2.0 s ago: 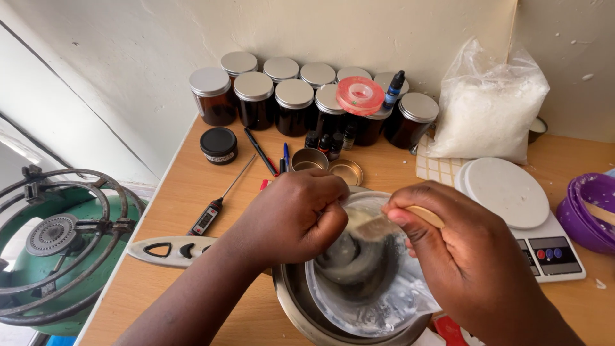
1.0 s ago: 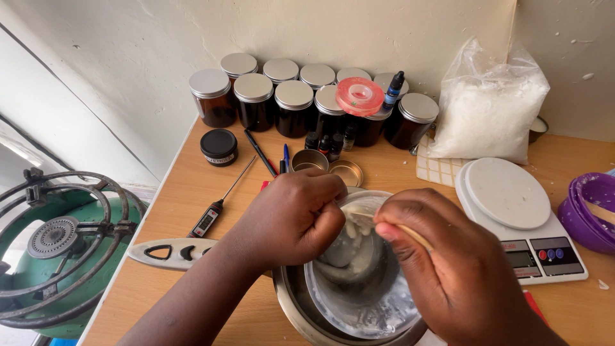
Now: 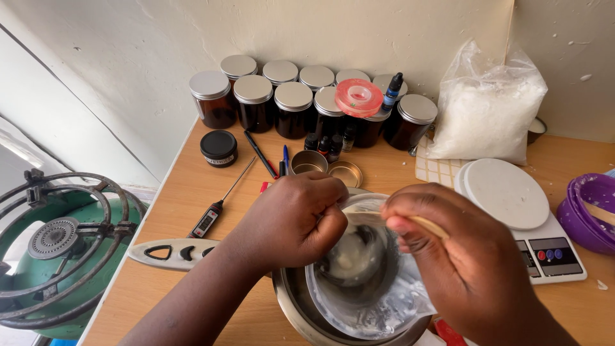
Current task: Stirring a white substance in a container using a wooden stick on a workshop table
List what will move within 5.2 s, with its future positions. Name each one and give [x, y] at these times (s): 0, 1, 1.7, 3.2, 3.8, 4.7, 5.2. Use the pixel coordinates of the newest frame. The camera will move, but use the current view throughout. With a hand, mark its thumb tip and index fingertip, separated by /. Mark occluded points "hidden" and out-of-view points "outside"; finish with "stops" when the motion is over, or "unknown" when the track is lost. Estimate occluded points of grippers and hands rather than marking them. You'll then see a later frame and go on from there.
clear plastic measuring jug: [368, 267] [366, 268] [367, 268] [367, 263] [371, 263] [372, 258] [372, 254]
flat wooden stirring stick: [404, 220] [383, 247] [386, 249] [368, 277] [459, 191] [472, 182] [479, 178]
left hand: [331, 212]/[319, 217] [333, 211]/[318, 216] [330, 210]/[320, 214] [329, 207]/[319, 212] [327, 208]/[323, 213] [328, 194]/[324, 213] [322, 197]/[319, 209]
right hand: [397, 225]/[388, 215] [362, 250]/[352, 254] [374, 254]/[362, 250] [368, 279]/[361, 288] [496, 148]/[474, 166] unknown

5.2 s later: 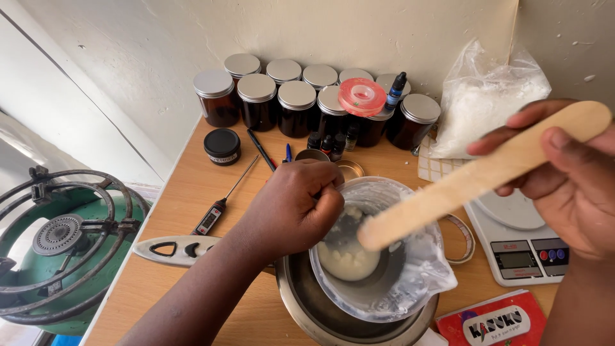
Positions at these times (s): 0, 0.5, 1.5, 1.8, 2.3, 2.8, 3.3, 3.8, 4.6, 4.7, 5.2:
clear plastic measuring jug: [377, 250] [373, 254] [379, 240] [378, 239] [377, 240] [377, 241] [381, 236] stops
flat wooden stirring stick: [483, 175] [497, 157] [503, 177] [506, 184] [439, 192] [458, 176] [492, 196] [539, 191] [499, 161] [503, 174] [518, 178]
left hand: [327, 193]/[324, 205] [328, 198]/[322, 208] [326, 184]/[324, 199] stops
right hand: [550, 137]/[517, 130] [552, 118]/[532, 122] unknown

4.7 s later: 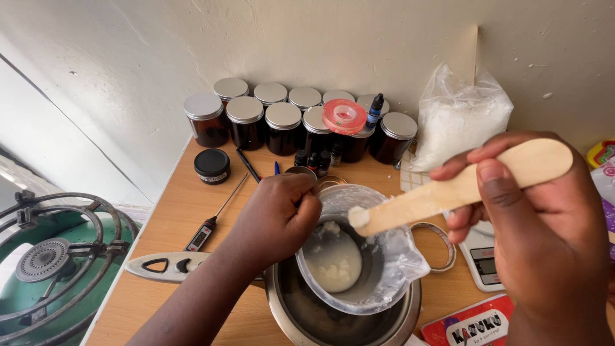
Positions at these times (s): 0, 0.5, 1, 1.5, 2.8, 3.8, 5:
clear plastic measuring jug: [358, 250] [359, 247] [358, 247] [359, 248] [353, 261] stops
flat wooden stirring stick: [461, 188] [475, 191] [440, 216] [410, 193] [367, 229] [349, 252] [353, 247]
right hand: [487, 166]/[476, 163] [501, 162]/[496, 160] [452, 191]/[446, 191] [425, 170]/[417, 171] [377, 226]/[362, 224] [352, 244]/[332, 230] [356, 229]/[343, 235]

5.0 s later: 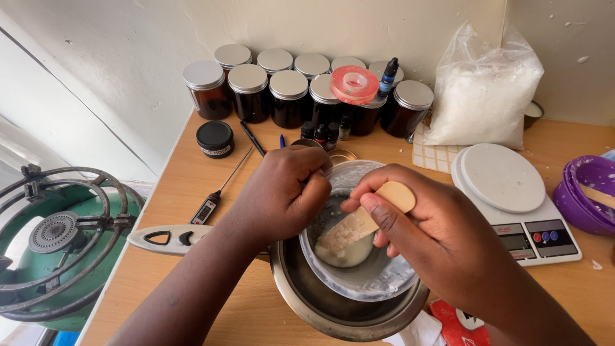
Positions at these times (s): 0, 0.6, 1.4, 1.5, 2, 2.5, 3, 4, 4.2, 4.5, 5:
clear plastic measuring jug: [360, 233] [362, 239] [366, 243] [366, 244] [365, 244] [363, 245] [363, 245] [366, 241] [365, 244] [366, 243] [366, 233]
flat wooden stirring stick: [365, 220] [374, 234] [387, 208] [380, 198] [381, 223] [363, 215] [377, 194] [391, 194] [363, 207] [381, 221] [381, 204]
left hand: [318, 177]/[318, 189] [322, 184]/[313, 194] [323, 190]/[313, 196] [324, 191]/[315, 197] [322, 190]/[311, 197] [323, 190]/[313, 198] [324, 191]/[312, 198] [323, 188]/[317, 195] [322, 188]/[311, 197] [323, 189]/[312, 197] [322, 179]/[307, 193]
right hand: [369, 201]/[353, 208] [370, 218]/[364, 233] [382, 195]/[379, 207] [382, 192]/[371, 198] [371, 211]/[372, 227] [350, 216]/[342, 223] [378, 200]/[352, 194] [386, 183]/[383, 189] [362, 198]/[347, 201] [372, 201]/[372, 217] [378, 183]/[377, 193]

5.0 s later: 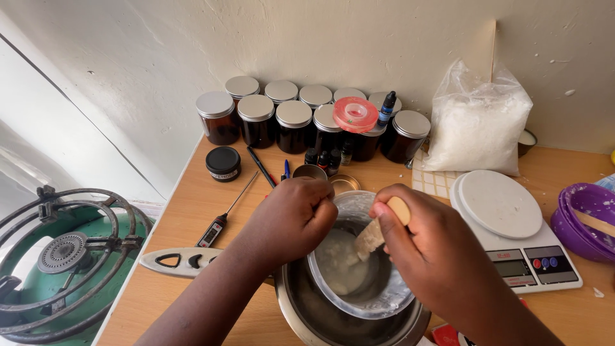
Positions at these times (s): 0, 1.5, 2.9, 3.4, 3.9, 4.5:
flat wooden stirring stick: [381, 229] [500, 168] [501, 161] [444, 192] [473, 159] [430, 191]
left hand: [326, 204]/[312, 217] [330, 217]/[313, 224] [330, 217]/[315, 224] [328, 214]/[314, 222] stops
right hand: [378, 209]/[377, 218] [551, 115]/[524, 136] [542, 124]/[533, 127] [480, 151]/[477, 161] [506, 110]/[516, 121] [471, 142]/[453, 151]

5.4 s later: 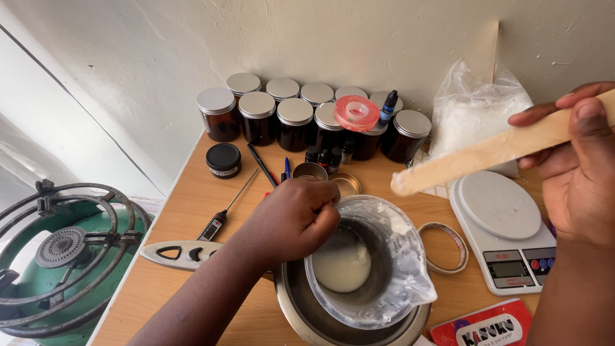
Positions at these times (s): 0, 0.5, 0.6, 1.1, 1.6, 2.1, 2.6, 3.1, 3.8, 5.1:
clear plastic measuring jug: [367, 262] [366, 255] [365, 253] [366, 247] [365, 248] [367, 247] [367, 248] [368, 250] [369, 245] [367, 259]
flat wooden stirring stick: [509, 146] [497, 201] [502, 202] [490, 181] [442, 180] [430, 188] [430, 213] [417, 192] [444, 211] [442, 207]
left hand: [329, 209]/[314, 217] [324, 202]/[310, 213] [325, 201]/[310, 213] [322, 198]/[309, 211] [321, 198]/[310, 212] [323, 198]/[309, 211] [321, 197]/[310, 211] [323, 200]/[309, 212] [322, 198]/[309, 212] [328, 206]/[315, 218]
right hand: [586, 101]/[565, 107] [577, 146]/[551, 138] [602, 164]/[567, 145] [528, 144]/[513, 147] [482, 145]/[469, 148] [447, 154]/[439, 160] [443, 174]/[431, 188] [436, 163]/[429, 166] [462, 177]/[464, 174] [470, 166]/[463, 172]

